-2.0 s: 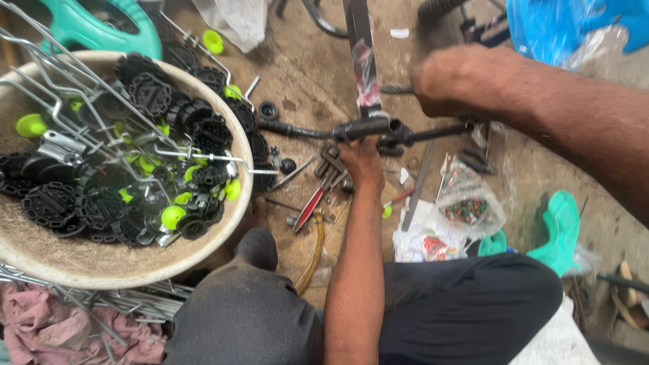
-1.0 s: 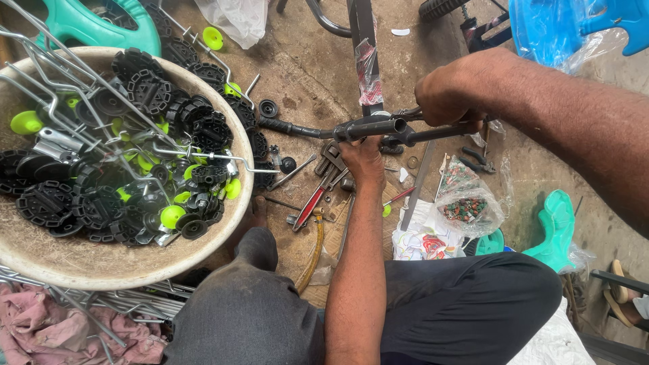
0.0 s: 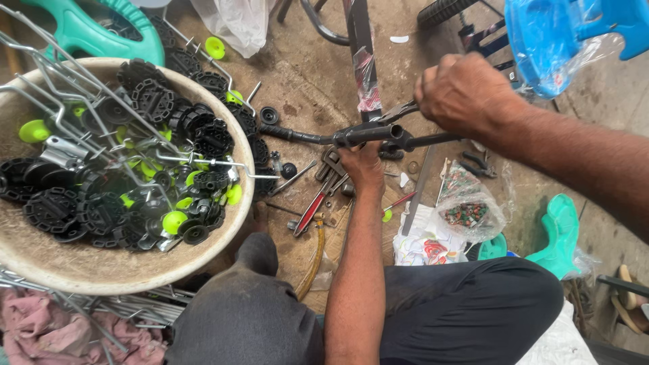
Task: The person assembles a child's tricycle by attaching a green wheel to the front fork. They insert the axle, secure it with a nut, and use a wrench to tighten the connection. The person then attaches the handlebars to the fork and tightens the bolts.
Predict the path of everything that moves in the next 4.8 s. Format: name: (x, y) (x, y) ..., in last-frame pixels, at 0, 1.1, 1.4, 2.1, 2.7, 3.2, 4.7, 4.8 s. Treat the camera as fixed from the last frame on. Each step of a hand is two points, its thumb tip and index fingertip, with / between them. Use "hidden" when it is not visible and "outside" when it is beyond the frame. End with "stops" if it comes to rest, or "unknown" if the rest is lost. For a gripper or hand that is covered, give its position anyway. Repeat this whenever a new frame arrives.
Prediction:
black metal tricycle frame: (368, 97) (369, 97) (369, 99) (369, 96) (372, 44) stops
metal pliers: (402, 112) (412, 115) (408, 124) (409, 164) (444, 193) hidden hidden hidden
teal molded plastic panel: hidden hidden hidden hidden hidden outside (484, 329) (504, 337)
left hand: (378, 133)/(358, 131) (378, 133)/(357, 131) (378, 133)/(359, 131) (367, 135)/(354, 131) (424, 194)/(417, 190) outside (562, 281)/(552, 272) (567, 283)/(558, 273)
right hand: (454, 96)/(447, 79) (452, 119)/(433, 79) (434, 122)/(439, 92) (416, 171)/(421, 169) (429, 220)/(430, 208) outside (479, 332)/(479, 331) (504, 342)/(504, 340)

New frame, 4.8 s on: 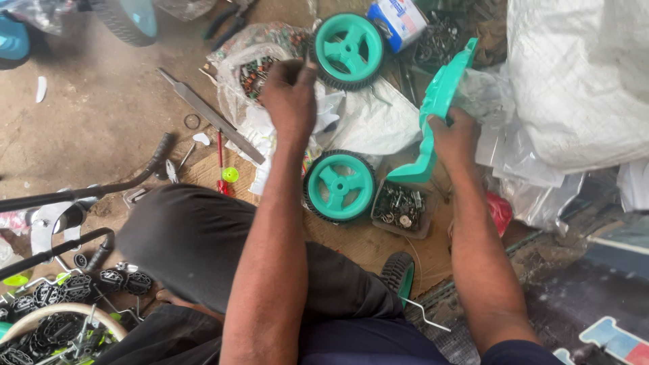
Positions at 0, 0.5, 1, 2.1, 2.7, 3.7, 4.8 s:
black metal tricycle frame: (20, 218) (20, 218) (20, 218) (20, 218) (60, 232) (68, 271) (52, 238)
teal molded plastic panel: (436, 109) (373, 187) stops
left hand: (310, 65)/(304, 66) outside (27, 345)/(26, 343) outside (12, 278)/outside (51, 291)/(50, 301) (87, 224)/(82, 226)
right hand: (431, 120)/(436, 114) (35, 144)/(32, 117) (40, 323)/(17, 323) (10, 245)/(15, 238) (65, 210)/(78, 209) (54, 261)/(74, 240) (57, 274)/(88, 261)

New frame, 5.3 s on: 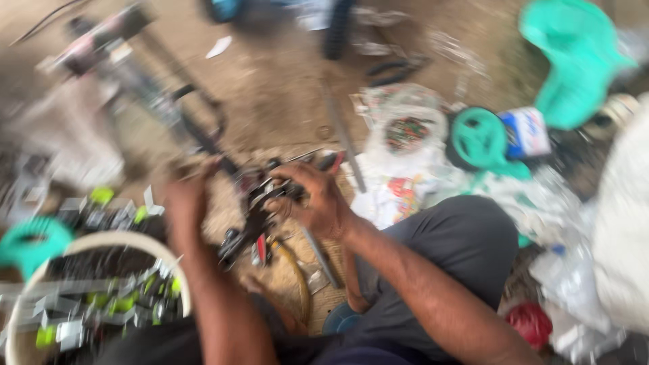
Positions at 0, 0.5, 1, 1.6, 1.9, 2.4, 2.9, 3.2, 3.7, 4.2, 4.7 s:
black metal tricycle frame: (203, 140) (235, 170) stops
large green wheel with crank axle: hidden (454, 333) (454, 333) (469, 359) (598, 292) (407, 167) (168, 305) (90, 339) (59, 328) (39, 299) (122, 256)
lime green plastic bushing: (347, 195) (347, 195) (347, 195) (347, 195) (347, 195) (347, 195) (347, 195) (347, 195) (347, 195) (347, 195) (347, 212)
left hand: (213, 168)/(179, 169) (331, 180)/(314, 156) outside (546, 193)/(540, 178) (590, 171)/(566, 159) (349, 246)/(309, 230) (170, 310)/(139, 253) (182, 283)/(143, 275) (141, 276)/(138, 255) (156, 252)/(163, 236) (137, 263)/(150, 248)
right hand: (272, 205)/(277, 174) (486, 180)/(487, 159) outside (471, 339)/(465, 325) (625, 292)/(615, 249) (445, 183)/(464, 129) outside/(234, 332) outside outside/(112, 363) (322, 215)/(323, 207) (347, 209)/(351, 202)

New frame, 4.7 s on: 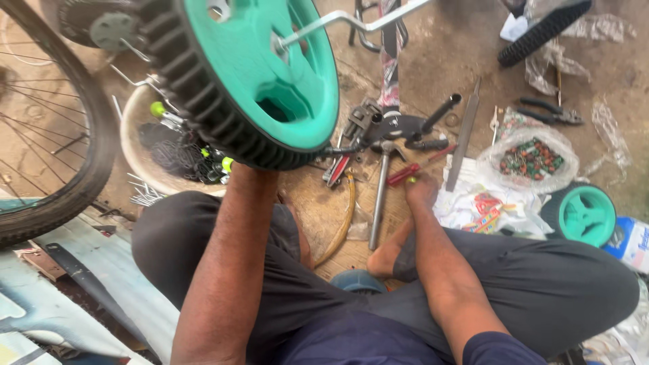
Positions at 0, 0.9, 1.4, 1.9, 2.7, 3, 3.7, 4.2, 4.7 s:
large green wheel with crank axle: (248, 61) (299, 56) (312, 65) (332, 74) (315, 64) (314, 62) (342, 72) (352, 89) (348, 74)
lime green plastic bushing: (412, 179) (443, 81) (463, 76) (437, 78) (451, 85) (446, 77) (444, 79) (420, 83) (401, 86)
left hand: (252, 79)/(267, 73) (282, 62)/(296, 77) (289, 65)/(307, 56) (313, 82)/(330, 79) (315, 78)/(326, 63) (320, 74)/(332, 60) (338, 83)/(350, 76) (343, 87)/(357, 85) (332, 78)/(352, 79)
right hand: (411, 179)/(418, 177) (460, 78)/(451, 64) (482, 79)/(473, 63) (457, 76)/(438, 70) (482, 63)/(458, 40) (493, 50)/(445, 24) (418, 88)/(421, 30) (386, 88)/(376, 61) (411, 111)/(409, 71)

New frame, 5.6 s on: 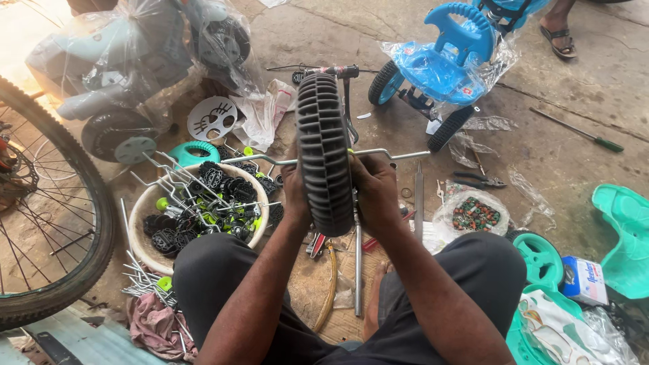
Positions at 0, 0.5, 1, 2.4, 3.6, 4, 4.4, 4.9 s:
large green wheel with crank axle: (326, 154) (320, 172) (325, 175) (363, 150) (357, 173) (359, 167) (369, 154) (367, 156)
lime green plastic bushing: hidden hidden hidden hidden (279, 128) (299, 127) (325, 127) (320, 128)
left hand: (305, 156)/(314, 143) (299, 148)/(313, 136) (304, 149)/(310, 132) (273, 235)/(264, 226) (287, 139)/(280, 125) (318, 152)/(320, 140) (332, 157)/(331, 127) (321, 130)/(321, 113)
right hand: (355, 154)/(344, 160) (340, 180)/(342, 173) (347, 176)/(349, 178) (386, 187)/(370, 187) (369, 187)/(368, 187) (373, 181)/(374, 180) (382, 171)/(378, 169) (385, 172)/(380, 171)

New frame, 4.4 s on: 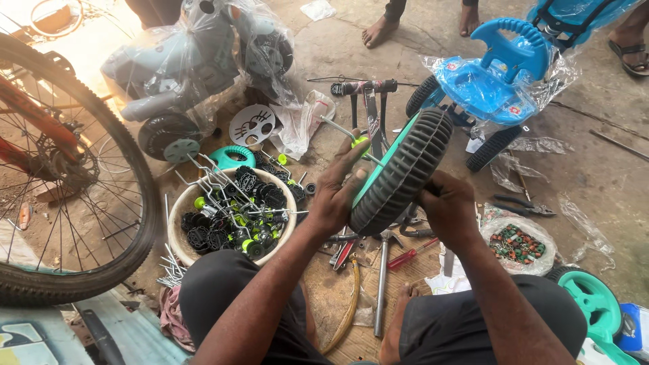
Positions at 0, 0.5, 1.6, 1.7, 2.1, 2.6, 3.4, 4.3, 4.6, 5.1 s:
large green wheel with crank axle: (402, 172) (399, 174) (418, 187) (421, 191) (417, 190) (403, 181) (390, 176) (386, 156) (386, 165) (390, 178)
lime green plastic bushing: hidden hidden hidden hidden hidden hidden hidden (407, 162) (408, 174) (415, 193)
lime green plastic bushing: (360, 143) (355, 144) (390, 182) (393, 186) (395, 179) (382, 174) hidden hidden hidden hidden
left hand: (363, 172)/(366, 144) (356, 146)/(357, 130) (382, 195)/(385, 176) (386, 198)/(388, 178) (395, 185)/(389, 168) (357, 150)/(386, 141) (373, 162)/(385, 150) (363, 162)/(377, 159) (377, 174)/(383, 176) (372, 180)/(382, 181)
right hand: (414, 190)/(410, 187) (416, 192)/(411, 190) (431, 199)/(436, 191) (434, 199)/(438, 192) (431, 203)/(432, 197) (428, 196)/(425, 191) (431, 200)/(419, 171) (555, 177)/(561, 169) (552, 228)/(550, 232) (492, 245)/(491, 242)

